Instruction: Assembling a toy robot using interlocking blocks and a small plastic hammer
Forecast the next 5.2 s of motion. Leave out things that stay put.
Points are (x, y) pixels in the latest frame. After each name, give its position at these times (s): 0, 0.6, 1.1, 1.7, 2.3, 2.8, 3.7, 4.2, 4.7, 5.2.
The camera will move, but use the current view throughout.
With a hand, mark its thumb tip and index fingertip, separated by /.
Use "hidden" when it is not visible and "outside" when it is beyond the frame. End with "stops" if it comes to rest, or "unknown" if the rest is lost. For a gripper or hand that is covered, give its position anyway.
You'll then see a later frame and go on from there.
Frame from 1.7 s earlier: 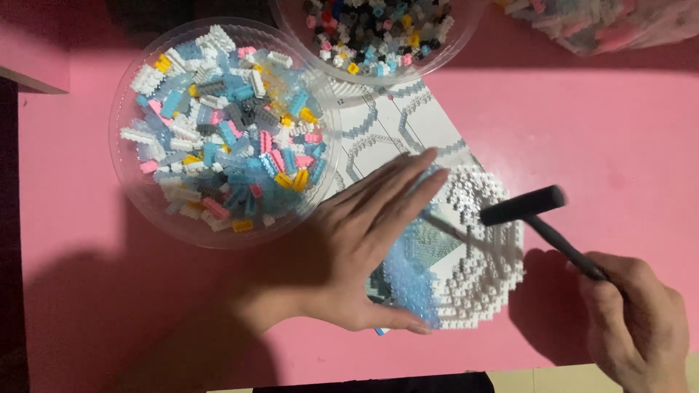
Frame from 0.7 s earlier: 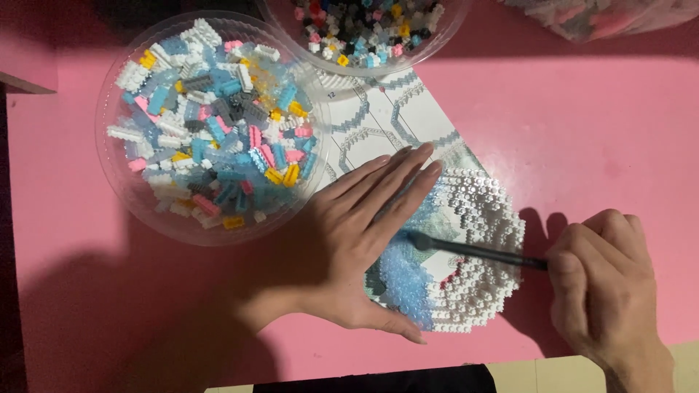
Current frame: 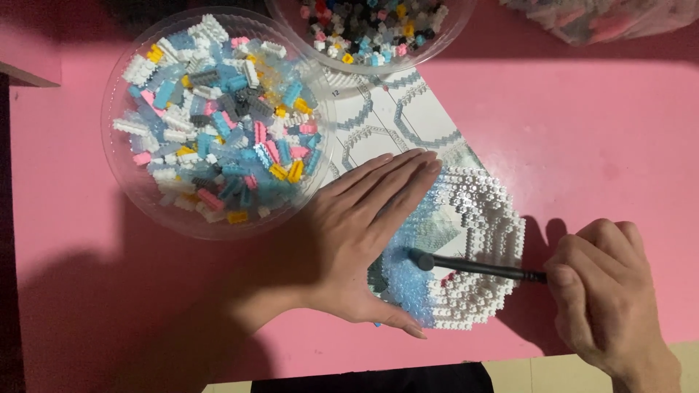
small black plastic hammer: (477, 267) (502, 285) (507, 279) (495, 240) (509, 226) (562, 239) (587, 282) (528, 286) (516, 283) (524, 282)
white and blue block ring (robot head section): (443, 248) (446, 248) (445, 247) (445, 246) (446, 253) (443, 255) (448, 261) (462, 268) stops
left hand: (425, 344)/(433, 166) (430, 336)/(438, 166) (430, 341)/(435, 167) (431, 348)/(434, 168) (434, 350)/(436, 169) (431, 361)/(435, 160) (427, 355)/(432, 178) (425, 360)/(445, 193) (437, 347)/(442, 199) (439, 343)/(443, 195)
right hand: (563, 268)/(558, 287) (596, 269)/(589, 298) (603, 266)/(585, 288) (592, 243)/(575, 266) (608, 243)/(588, 272) (654, 335)/(639, 297) (657, 361)/(640, 371) (588, 341)/(578, 344) (555, 337)/(563, 343) (574, 343)/(581, 350)

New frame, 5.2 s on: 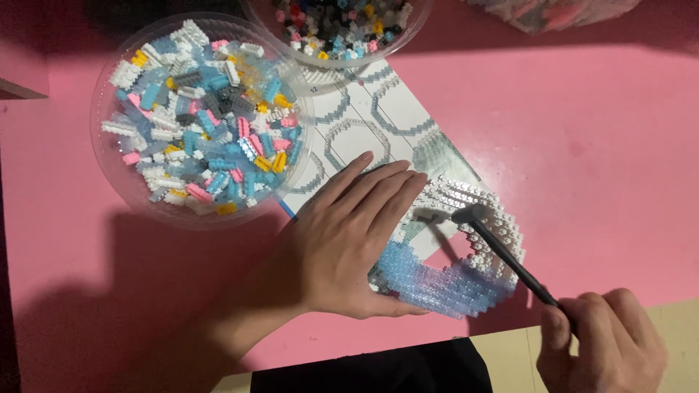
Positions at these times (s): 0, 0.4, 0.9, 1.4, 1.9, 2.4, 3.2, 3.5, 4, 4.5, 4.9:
small black plastic hammer: (506, 258) (481, 283) (478, 283) (477, 284) (482, 291) (504, 303) (560, 295) (516, 270) (506, 277) (512, 283) (638, 232)
right hand: (554, 308)/(563, 316) (537, 312)/(538, 324) (537, 310)/(538, 321) (530, 306)/(530, 313) (544, 320)/(549, 331) (582, 323)/(579, 343) (629, 314)/(618, 302) (549, 252)/(528, 272) (534, 261)/(516, 284) (548, 273)/(527, 281) (650, 315)/(624, 312)

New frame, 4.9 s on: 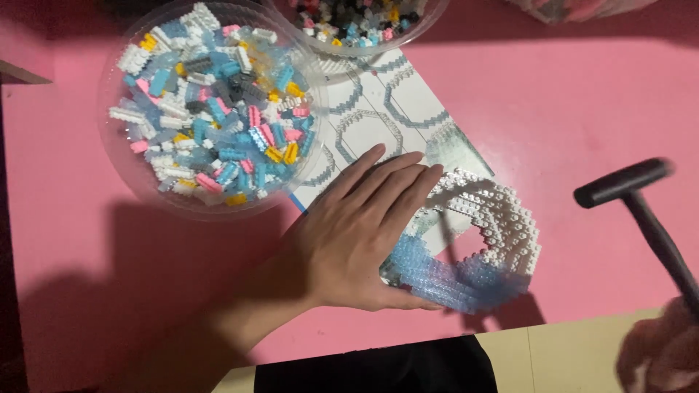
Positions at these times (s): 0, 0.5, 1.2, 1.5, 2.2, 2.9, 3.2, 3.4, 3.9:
small black plastic hammer: (652, 231) (487, 269) (491, 262) (485, 263) (579, 274) (535, 265) (633, 229) (668, 148) (579, 164)
left hand: (442, 317)/(438, 167) (441, 312)/(439, 170) (440, 316)/(436, 170) (441, 313)/(437, 169) (439, 318)/(433, 168) (441, 321)/(432, 171) (448, 342)/(435, 164) (451, 342)/(436, 167) (420, 304)/(446, 182)
right hand: (662, 316)/(635, 313) (540, 290)/(532, 271) (544, 291)/(536, 272) (529, 291)/(524, 269) (640, 325)/(630, 290) (624, 253)/(608, 263) (696, 268)/(692, 263) outside (604, 206)/(613, 195)

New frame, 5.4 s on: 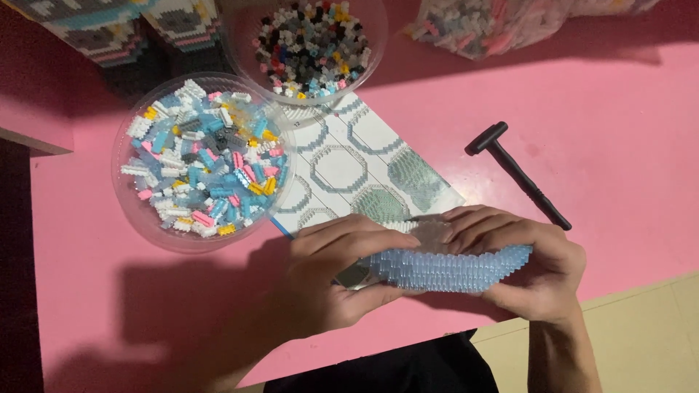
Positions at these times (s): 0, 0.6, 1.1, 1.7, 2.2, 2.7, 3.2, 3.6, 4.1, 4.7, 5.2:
white and blue block ring (robot head section): (442, 260) (423, 267) (411, 276) (413, 273) (416, 279) (417, 269) (409, 261) (396, 271) (121, 300) hidden outside
left hand: (415, 292)/(407, 243) (415, 301)/(404, 259) (394, 307)/(409, 276) (393, 304)/(412, 273) (394, 309)/(402, 293) (405, 308)/(403, 273) (400, 300)/(395, 258) (395, 315)/(387, 251) outside/(120, 337) unknown
right hand: (474, 289)/(478, 254) (432, 303)/(448, 253) (420, 294)/(427, 261) (420, 311)/(435, 248) (433, 313)/(446, 262) (447, 309)/(453, 242) (434, 298)/(444, 241) (415, 313)/(429, 268) (349, 375)/(263, 80) unknown

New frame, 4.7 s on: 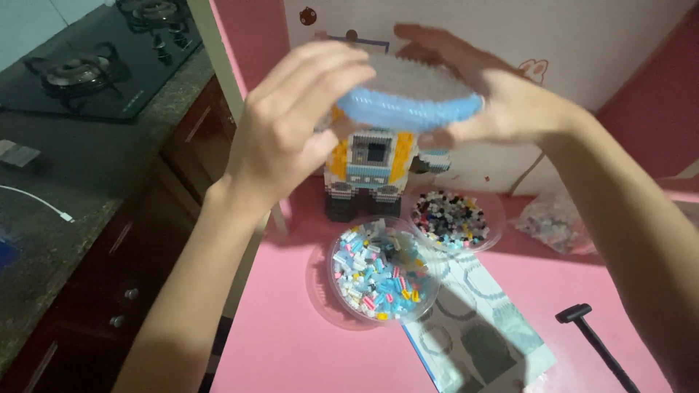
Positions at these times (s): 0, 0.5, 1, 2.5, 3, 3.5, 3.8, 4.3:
white and blue block ring (robot head section): (406, 92) (376, 82) (380, 83) (385, 84) (384, 73) stops
left hand: (361, 99)/(367, 73) (297, 77)/(297, 48) (330, 82)/(322, 51) (312, 77)/(330, 51) (316, 69)/(336, 54) (320, 59)/(323, 39) (316, 57)/(341, 73) (313, 63)/(334, 57)
right hand: (427, 141)/(401, 31) (404, 119)/(378, 33) (414, 138)/(380, 48) (435, 115)/(418, 64) (450, 79)/(421, 58) (445, 63)/(432, 40) (435, 52)/(425, 50) (440, 72)/(427, 35)

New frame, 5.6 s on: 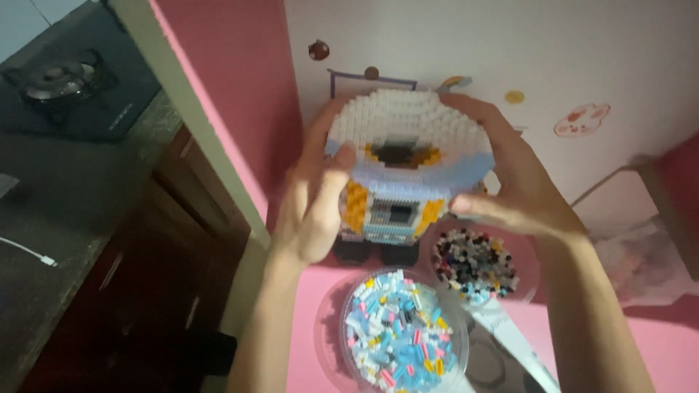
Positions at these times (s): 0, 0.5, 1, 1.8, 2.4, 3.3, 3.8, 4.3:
left hand: (343, 150)/(355, 102) (342, 137)/(341, 91) (348, 131)/(350, 94) (351, 134)/(351, 97) (352, 140)/(352, 104) (338, 137)/(342, 88) (315, 136)/(321, 79) (328, 196)/(343, 87)
right hand: (452, 200)/(446, 99) (450, 192)/(449, 89) (456, 186)/(454, 89) (458, 188)/(452, 94) (453, 196)/(452, 99) (462, 196)/(455, 90) (569, 205)/(569, 166) (573, 220)/(514, 136)

